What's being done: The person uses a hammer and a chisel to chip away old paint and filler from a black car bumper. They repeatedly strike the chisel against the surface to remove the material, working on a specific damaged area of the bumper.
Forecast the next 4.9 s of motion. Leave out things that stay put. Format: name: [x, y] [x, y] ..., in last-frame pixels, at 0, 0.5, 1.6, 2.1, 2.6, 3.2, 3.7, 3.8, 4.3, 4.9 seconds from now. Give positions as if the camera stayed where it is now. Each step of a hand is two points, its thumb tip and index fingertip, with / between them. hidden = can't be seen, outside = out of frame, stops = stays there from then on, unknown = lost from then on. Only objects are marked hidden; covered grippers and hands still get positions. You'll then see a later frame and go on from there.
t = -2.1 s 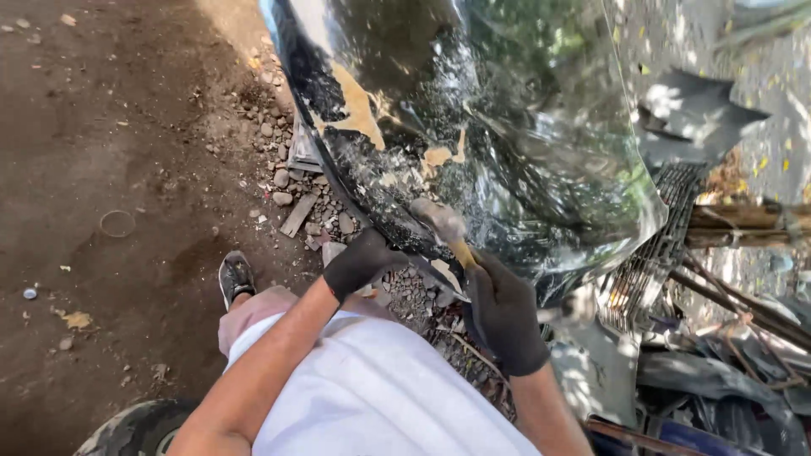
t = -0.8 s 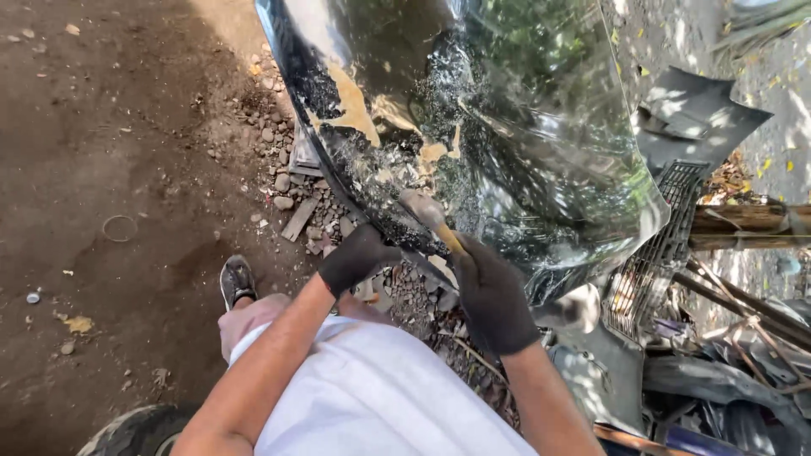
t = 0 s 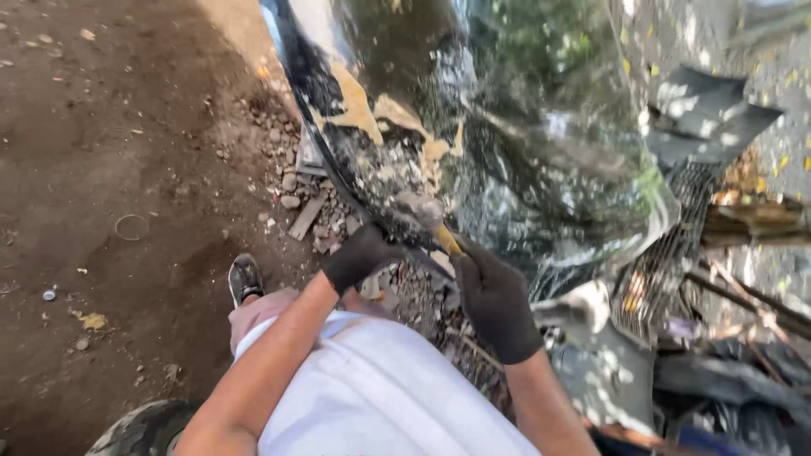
ball-peen hammer with yellow handle: [445, 238] [440, 237] [451, 250] [471, 267] [472, 266] [482, 315] [496, 320] [498, 316] [480, 313] [466, 303]
thin metal chisel bar: hidden [333, 322] [351, 306] [391, 265] [369, 285] [387, 308] [392, 299] [392, 296] [370, 278] [363, 282]
left hand: [405, 261]/[416, 239] [406, 258]/[417, 244] [399, 267]/[404, 262] [402, 280]/[392, 278] [400, 271]/[406, 253] [416, 271]/[427, 267] [430, 281]/[423, 293] [433, 277]/[420, 294] [408, 281]/[424, 274] [421, 271]/[407, 283]
right hand: [459, 256]/[459, 236] [455, 253]/[454, 242] [466, 270]/[467, 263] [485, 281]/[478, 264] [489, 286]/[485, 277] [483, 335]/[467, 337] [495, 340]/[486, 327] [496, 336]/[485, 326] [482, 327]/[466, 315] [470, 318]/[458, 306]

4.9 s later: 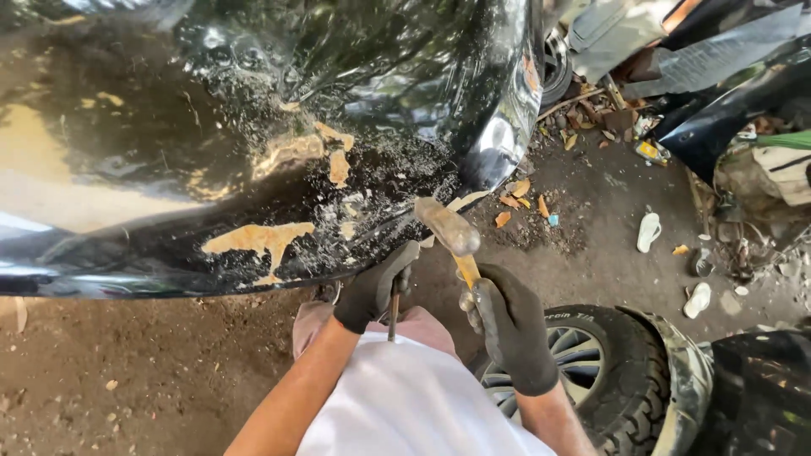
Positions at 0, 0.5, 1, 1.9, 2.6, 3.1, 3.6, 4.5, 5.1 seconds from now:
ball-peen hammer with yellow handle: [466, 267] [471, 267] [462, 287] [492, 271] [475, 236] [455, 226] [482, 244] [450, 223] [464, 241]
left hand: [411, 248]/[415, 262] [422, 260]/[413, 258] [423, 268]/[412, 258] [423, 268]/[421, 279] [422, 274]/[412, 288] [422, 280]/[409, 292] [422, 281]/[413, 290] [423, 283]/[412, 293] [422, 268]/[419, 257]
right hand: [481, 281]/[464, 272] [483, 283]/[469, 273] [477, 302]/[466, 301] [507, 284]/[481, 267] [491, 253]/[475, 239] [472, 245]/[473, 247] [497, 262]/[484, 249] [469, 239]/[468, 233] [475, 259]/[473, 251]

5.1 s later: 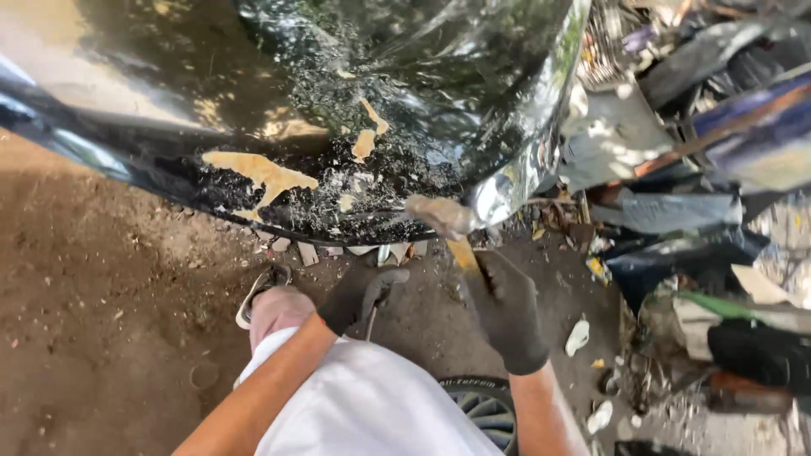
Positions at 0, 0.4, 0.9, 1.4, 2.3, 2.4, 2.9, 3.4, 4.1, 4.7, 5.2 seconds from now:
ball-peen hammer with yellow handle: [461, 252] [478, 225] [480, 213] [484, 231] [513, 242] [473, 249] [495, 239] [494, 206] [493, 226] [487, 233] [488, 231]
thin metal chisel bar: [374, 312] [381, 317] [402, 286] [423, 301] hidden hidden hidden [460, 336] [413, 281] [425, 272] [436, 318]
left hand: [405, 276]/[404, 267] [406, 269]/[409, 269] [410, 288]/[403, 276] [402, 287]/[422, 290] [385, 282]/[394, 271] [413, 292]/[386, 273] [403, 300]/[415, 281] [429, 287]/[431, 283] [419, 275]/[414, 276] [433, 270]/[427, 261] [441, 267]/[435, 262]
right hand: [467, 270]/[466, 264] [490, 239]/[488, 224] [495, 223]/[484, 205] [503, 241]/[488, 224] [521, 247]/[503, 238] [502, 243]/[483, 233] [513, 243]/[496, 234] [516, 215]/[498, 202] [515, 233]/[499, 215] [506, 238]/[490, 221] [507, 237]/[494, 221]

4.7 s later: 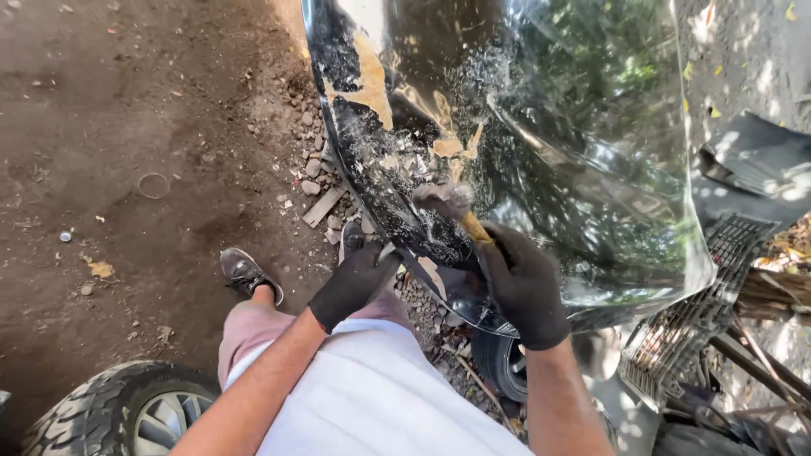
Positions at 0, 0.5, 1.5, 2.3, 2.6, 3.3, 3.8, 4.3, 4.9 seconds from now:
ball-peen hammer with yellow handle: [473, 227] [477, 216] [482, 199] [494, 206] [480, 195] [465, 217] [497, 214] [477, 229] [529, 231]
thin metal chisel bar: [384, 255] [347, 300] [365, 267] [358, 262] [359, 263] [358, 266] hidden hidden hidden
left hand: [392, 257]/[394, 253] [399, 264]/[399, 261] [399, 260]/[396, 261] [395, 251]/[396, 242] [401, 250]/[397, 245] [398, 259]/[399, 254] [389, 267]/[401, 259] [380, 272]/[400, 265] [378, 273]/[395, 266]
right hand: [483, 243]/[483, 223] [486, 235]/[489, 215] [487, 226]/[491, 212] [494, 237]/[508, 210] [484, 223]/[493, 197] [475, 247]/[479, 228] [499, 245]/[508, 218] [491, 256]/[498, 233] [527, 249]/[542, 227]

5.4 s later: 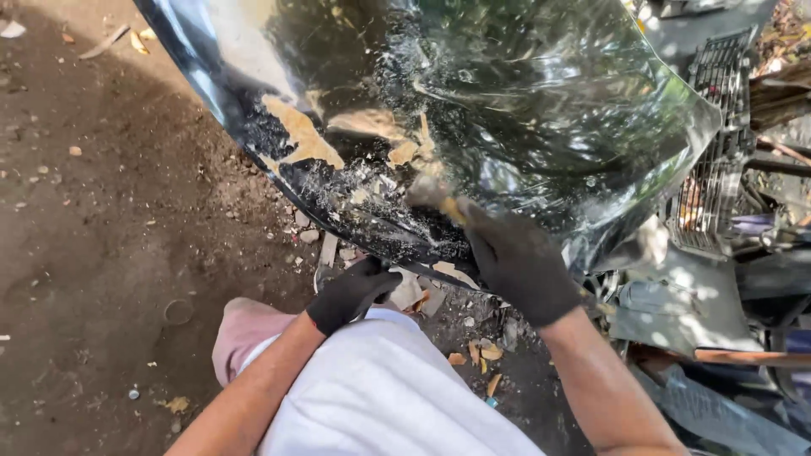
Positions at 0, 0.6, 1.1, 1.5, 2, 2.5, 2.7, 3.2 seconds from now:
ball-peen hammer with yellow handle: [450, 209] [472, 206] [467, 211] [471, 206] [527, 316] [515, 301] [511, 292] [570, 229]
thin metal chisel bar: hidden hidden hidden hidden [370, 292] [359, 304] [356, 303] [337, 303]
left hand: [395, 283]/[395, 279] [390, 302]/[403, 295] [391, 309]/[404, 293] [391, 298]/[393, 296] [384, 292]/[397, 288] [392, 267]/[389, 274] [393, 271]/[393, 277] [342, 235]/[355, 260]
right hand: [473, 235]/[468, 212] [489, 236]/[487, 202] [490, 235]/[486, 209] [485, 241]/[484, 209] [508, 324]/[504, 321] [500, 314]/[494, 305] [503, 298]/[495, 295] [560, 229]/[576, 241]

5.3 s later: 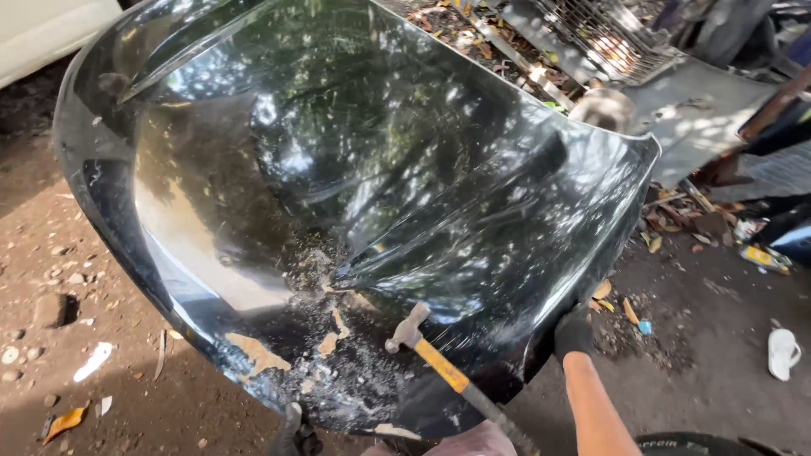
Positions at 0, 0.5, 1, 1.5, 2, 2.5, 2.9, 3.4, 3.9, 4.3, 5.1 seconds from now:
ball-peen hammer with yellow handle: [449, 372] [434, 394] [433, 381] [407, 418] [370, 436] [414, 439] [441, 431] [450, 431] [447, 410] [447, 405] [458, 411]
thin metal chisel bar: hidden hidden outside outside outside outside outside outside [413, 450] [410, 450] outside
black car hood with chipped paint: [336, 203] [382, 216] [402, 222] [432, 237] [440, 249] [434, 248] [431, 261] [464, 251] [488, 240] [455, 226] [426, 268]
right hand: [568, 316]/[584, 303] [597, 331]/[571, 327] [581, 322]/[554, 317] [576, 375]/[551, 386] [585, 409]/[550, 411] [618, 369]/[588, 366] [633, 352]/[609, 343] [654, 369]/[627, 376] [667, 359]/[641, 355] [648, 341]/[630, 331] [557, 390]/[525, 377]

